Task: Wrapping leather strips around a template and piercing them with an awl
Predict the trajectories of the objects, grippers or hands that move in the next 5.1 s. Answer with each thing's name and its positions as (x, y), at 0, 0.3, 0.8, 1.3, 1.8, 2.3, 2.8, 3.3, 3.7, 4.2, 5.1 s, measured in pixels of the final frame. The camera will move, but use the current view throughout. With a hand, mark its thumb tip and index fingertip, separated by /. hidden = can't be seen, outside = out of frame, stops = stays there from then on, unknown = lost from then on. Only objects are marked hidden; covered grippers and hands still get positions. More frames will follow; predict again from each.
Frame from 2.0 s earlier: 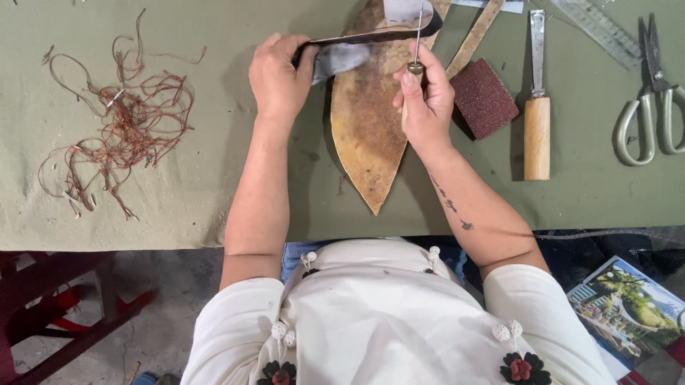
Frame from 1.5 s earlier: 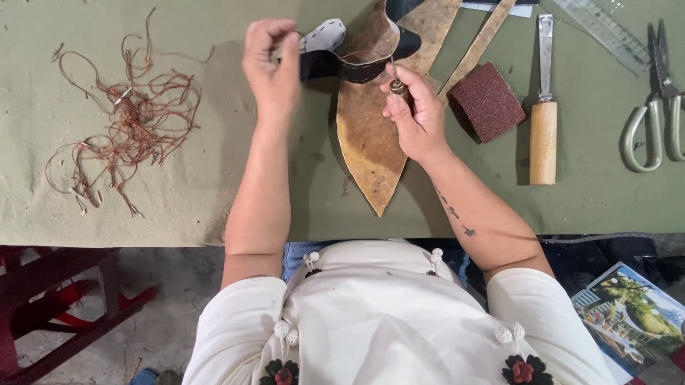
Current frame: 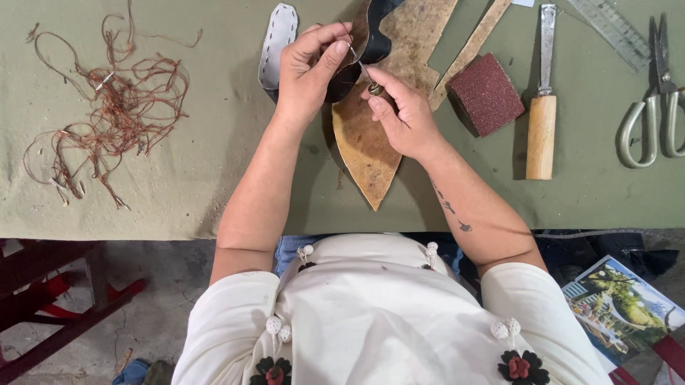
awl with wooden handle: (375, 88) (373, 90) (420, 60) (388, 83) (375, 91) (369, 100) (401, 85) (389, 82) (384, 87) (385, 87) (406, 72)
black leather strip with stitched white lining: (348, 75) (345, 79) (375, 60) (377, 50) (346, 77) (340, 87) (361, 71) (367, 65) (368, 56) (357, 55) (363, 54)
left hand: (345, 45)/(348, 28) (344, 42)/(347, 44) (338, 58)/(348, 61) (375, 67)/(377, 46) (356, 54)/(361, 48) (345, 45)/(346, 43) (250, 8)/(247, 35) (336, 40)/(313, 7) (359, 82)/(367, 35) (325, 70)/(345, 38) (336, 61)/(320, 14)
right hand: (373, 99)/(368, 68) (372, 99)/(367, 71) (412, 68)/(418, 39) (383, 94)/(386, 65) (371, 102)/(369, 67) (365, 108)/(358, 79) (397, 99)/(404, 65) (388, 90)/(385, 62) (379, 96)/(377, 68) (382, 94)/(380, 71) (399, 79)/(403, 50)

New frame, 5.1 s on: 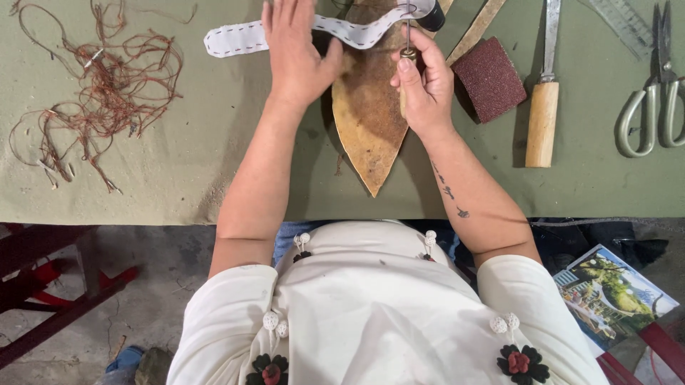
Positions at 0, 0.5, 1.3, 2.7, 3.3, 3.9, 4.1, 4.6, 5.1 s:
awl with wooden handle: (408, 55) (402, 53) (393, 67) (384, 74) (385, 79) (385, 80) (385, 80) (405, 61) (452, 39)
black leather strip with stitched white lining: (364, 35) (391, 14) (388, 19) (363, 32) (371, 29) (361, 42) (361, 43) (389, 23) (391, 21)
left hand: (336, 42)/outside (393, 27)/(389, 2) (379, 26)/(378, 34) (355, 17)/(350, 28) (365, 17)/(358, 31) (363, 14)/(354, 30) (363, 16)/(357, 30) (364, 46)/(385, 45) (374, 30)/(383, 24)
right hand: (401, 62)/(405, 32) (399, 62)/(403, 27) (392, 72)/(388, 36) (383, 74)/(375, 44) (385, 80)/(374, 43) (377, 84)/(373, 43) (378, 85)/(374, 43) (396, 63)/(390, 42) (443, 34)/(441, 13)

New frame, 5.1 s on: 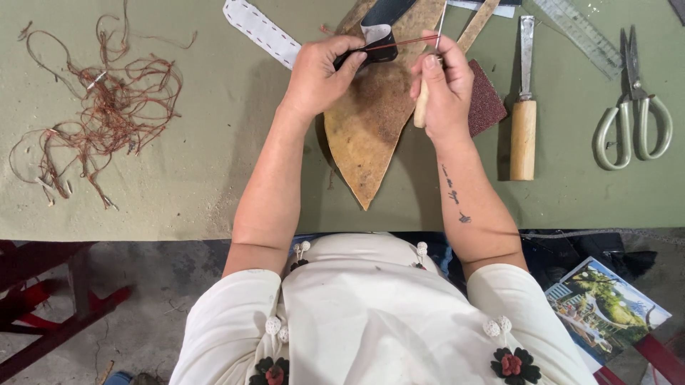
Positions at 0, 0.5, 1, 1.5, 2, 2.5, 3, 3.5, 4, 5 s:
awl with wooden handle: (433, 61) (486, 58) (504, 67) (411, 82) (399, 93) (380, 112) (476, 92) (452, 65) (414, 81) (422, 85)
black leather strip with stitched white lining: (377, 45) (365, 41) (302, 19) (347, 37) (380, 58) (352, 68) (390, 21) (366, 27) (393, 62) (400, 60)
left hand: (361, 53)/(370, 48) (339, 38)/(351, 30) (284, 3)/(291, 32) (349, 39)/(335, 28) (382, 61)/(386, 58) (346, 33)/(343, 35) (300, 16)/(291, 33) (325, 21)/(322, 24) (389, 76)/(387, 67) (386, 67)/(401, 47)
right hand: (426, 57)/(423, 38) (499, 36)/(500, 13) (529, 36)/(562, 10) (377, 90)/(415, 33) (368, 97)/(397, 51) (355, 130)/(359, 69) (521, 37)/(510, 1) (451, 52)/(477, 15) (394, 92)/(411, 30) (405, 74)/(401, 50)

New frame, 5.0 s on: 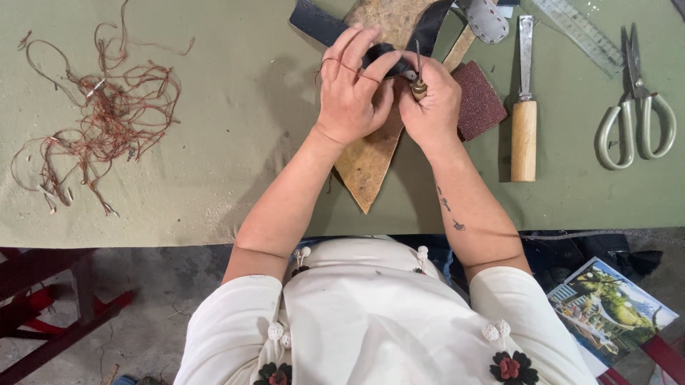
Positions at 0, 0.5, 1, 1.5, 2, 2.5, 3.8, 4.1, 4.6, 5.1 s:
awl with wooden handle: (418, 89) (421, 83) (448, 68) (457, 64) (380, 83) (375, 85) (375, 87) (375, 88) (376, 88) (399, 71)
black leather strip with stitched white lining: (396, 64) (379, 66) (395, 43) (390, 54) (401, 64) (388, 57) (388, 55) (388, 54) (397, 48) (403, 36)
left hand: (382, 72)/(396, 51) (318, 43)/(321, 24) (245, 20)/(233, 17) (354, 48)/(347, 25) (359, 57)/(367, 39) (327, 31)/(331, 36) (340, 34)/(350, 36) (350, 41)/(353, 37) (358, 49)/(360, 44) (359, 56)/(370, 43)
right hand: (402, 78)/(397, 54) (398, 76)/(402, 50) (422, 59)/(429, 39) (432, 54)/(472, 17) (372, 97)/(379, 53) (373, 100)/(372, 60) (374, 96)/(369, 62) (373, 95)/(369, 63) (376, 96)/(374, 63) (398, 80)/(402, 47)

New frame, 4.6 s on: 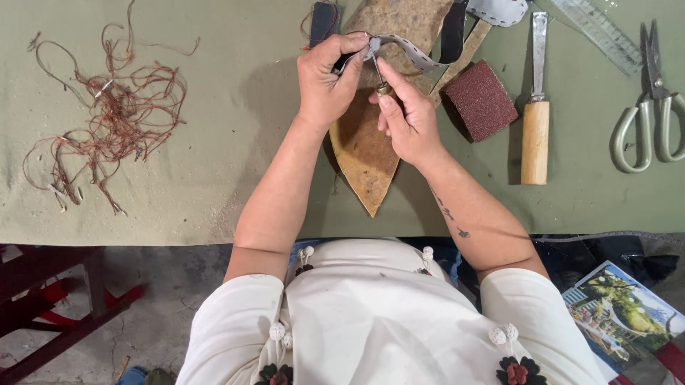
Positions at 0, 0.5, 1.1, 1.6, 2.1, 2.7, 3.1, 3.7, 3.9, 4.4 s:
awl with wooden handle: (383, 89) (407, 72) (409, 69) (394, 81) (388, 86) (403, 76) (408, 71) (401, 78) (394, 82) (393, 84)
black leather strip with stitched white lining: (405, 48) (411, 35) (388, 45) (390, 47) (397, 58) (404, 41) (404, 39) (401, 44) (397, 50) (394, 53)
left hand: (365, 49)/(367, 44) (366, 55)/(377, 43) (280, 48)/(277, 8) (353, 43)/(358, 27) (369, 59)/(381, 52) (355, 49)/(357, 51) (217, 12)/(224, 9) (345, 39)/(335, 14) (371, 57)/(376, 43) (360, 54)/(366, 51)
right hand: (382, 97)/(381, 63) (405, 80)/(410, 46) (402, 76)/(409, 44) (384, 92)/(388, 61) (380, 97)/(383, 70) (390, 84)/(396, 57) (396, 79)/(402, 50) (391, 85)/(394, 59) (386, 93)/(387, 64) (382, 94)/(387, 62)

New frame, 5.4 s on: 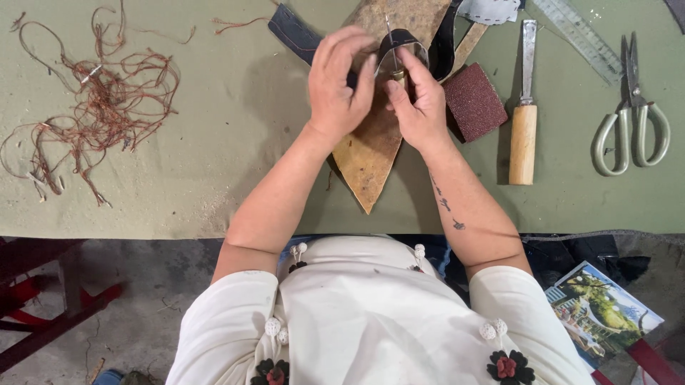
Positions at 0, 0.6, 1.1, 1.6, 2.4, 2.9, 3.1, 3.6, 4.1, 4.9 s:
awl with wooden handle: (398, 75) (384, 93) (383, 96) (387, 93) (385, 85) (380, 92) (379, 92) (382, 93) stops
black leather strip with stitched white lining: (400, 42) (393, 57) (390, 63) (396, 64) (401, 54) (386, 52) (386, 54) (388, 52) (392, 57) (392, 61)
left hand: (372, 57)/(371, 39) (364, 76)/(374, 63) (356, 79)/(363, 70) (371, 75)/(371, 67) (368, 54)/(367, 60) (351, 42)/(347, 50) stops
right hand: (389, 83)/(396, 49) (378, 101)/(376, 73) (375, 106)/(375, 79) (383, 104)/(382, 75) (379, 92)/(381, 57) (375, 100)/(369, 66) (375, 102)/(371, 66) (377, 102)/(372, 68) (383, 98)/(373, 76) (382, 101)/(374, 78)

